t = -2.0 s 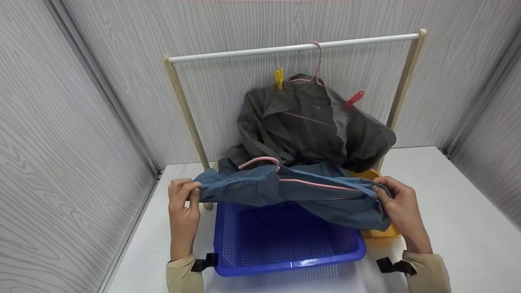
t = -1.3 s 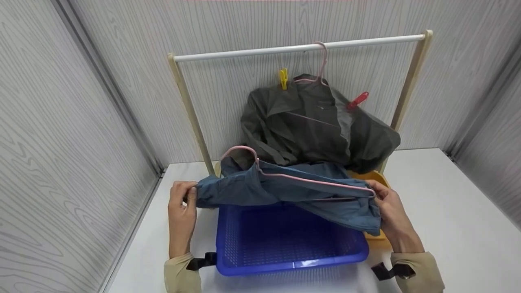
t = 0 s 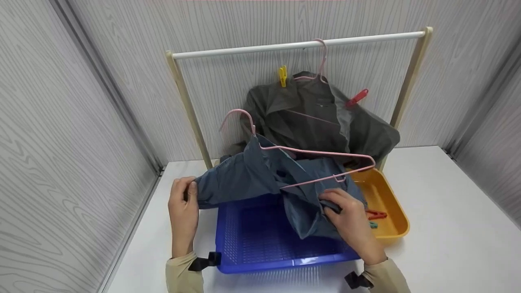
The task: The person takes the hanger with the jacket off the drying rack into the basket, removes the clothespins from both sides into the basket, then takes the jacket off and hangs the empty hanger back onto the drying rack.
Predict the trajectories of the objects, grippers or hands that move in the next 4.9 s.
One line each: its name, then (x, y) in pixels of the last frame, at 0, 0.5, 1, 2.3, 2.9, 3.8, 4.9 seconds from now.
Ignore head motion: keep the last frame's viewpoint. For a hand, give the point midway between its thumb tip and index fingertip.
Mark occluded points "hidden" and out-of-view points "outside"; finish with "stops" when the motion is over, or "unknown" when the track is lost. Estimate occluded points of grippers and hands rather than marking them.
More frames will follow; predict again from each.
blue jacket: (281, 181) (282, 182) (283, 183) (300, 194) stops
pink wire hanger: (263, 153) (268, 153) (274, 157) (334, 182) stops
left hand: (195, 178) (197, 178) (201, 178) (234, 182) (248, 181) (242, 177) (240, 174)
right hand: (318, 199) (294, 220) (294, 223) (342, 181) (351, 179) (347, 181) (344, 182)

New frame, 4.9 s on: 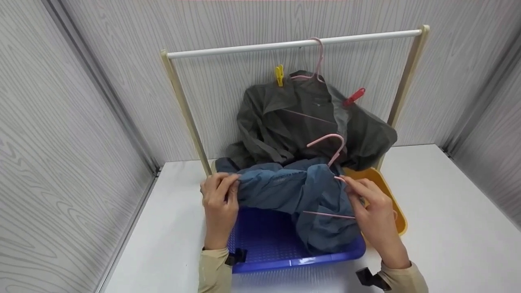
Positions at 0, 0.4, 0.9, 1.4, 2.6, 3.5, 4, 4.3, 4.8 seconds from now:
pink wire hanger: (335, 182) (336, 182) (335, 181) (337, 178) (338, 180) (343, 179) (349, 178) stops
left hand: (237, 175) (237, 175) (235, 174) (220, 173) (261, 183) (237, 181) (227, 178) (231, 175) (248, 179)
right hand: (342, 181) (342, 180) (344, 180) (356, 176) (358, 179) (364, 177) (371, 174) stops

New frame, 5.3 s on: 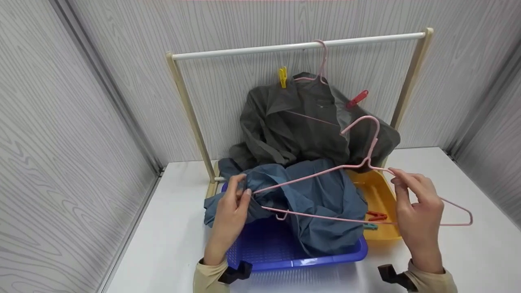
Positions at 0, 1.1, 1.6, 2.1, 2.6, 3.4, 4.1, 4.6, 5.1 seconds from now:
blue jacket: (293, 199) (290, 204) (290, 208) stops
pink wire hanger: (365, 178) (366, 166) (359, 171) (350, 174) (347, 174) (344, 173) (331, 181) (326, 162) (312, 141)
left hand: (247, 179) (264, 211) (257, 207) (213, 189) (189, 157) (193, 127) stops
right hand: (390, 173) (395, 174) (386, 176) (377, 178) (374, 178) (372, 179) (359, 181) (351, 158) (337, 130)

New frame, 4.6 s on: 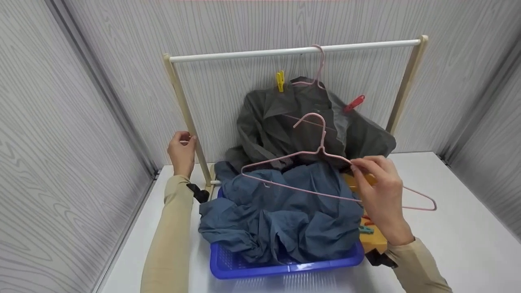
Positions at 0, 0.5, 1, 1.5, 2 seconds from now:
pink wire hanger: (323, 166) (310, 145) (296, 122) (290, 102) (278, 96)
right hand: (348, 162) (334, 135) (317, 110) (307, 90) (291, 86)

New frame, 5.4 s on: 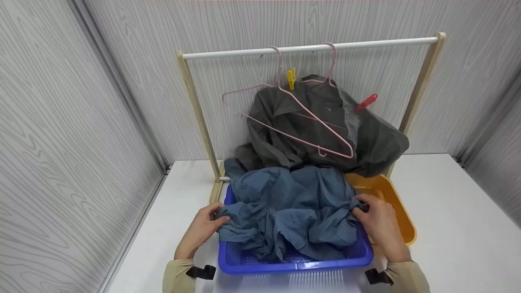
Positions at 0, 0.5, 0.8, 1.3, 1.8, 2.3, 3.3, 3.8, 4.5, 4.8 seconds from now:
left hand: (227, 211) (222, 206) (227, 207) (227, 207) (226, 207) (221, 205) (224, 197) (229, 202) (266, 226) (262, 213)
right hand: (351, 200) (357, 194) (358, 187) (339, 198) (314, 226) (318, 227) (327, 213) stops

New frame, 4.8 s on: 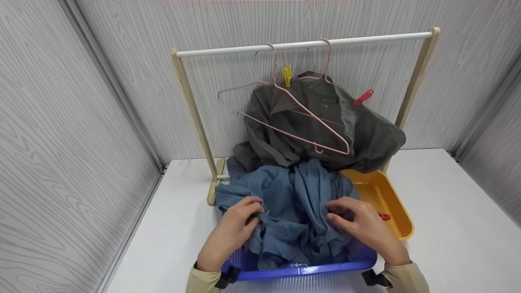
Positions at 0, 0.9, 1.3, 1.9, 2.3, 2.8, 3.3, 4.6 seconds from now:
left hand: (259, 211) (284, 227) (284, 235) (252, 195) (233, 184) (230, 183) (256, 192) (236, 184)
right hand: (322, 209) (322, 209) (325, 209) (325, 208) (324, 208) (324, 209) (324, 209) (336, 199)

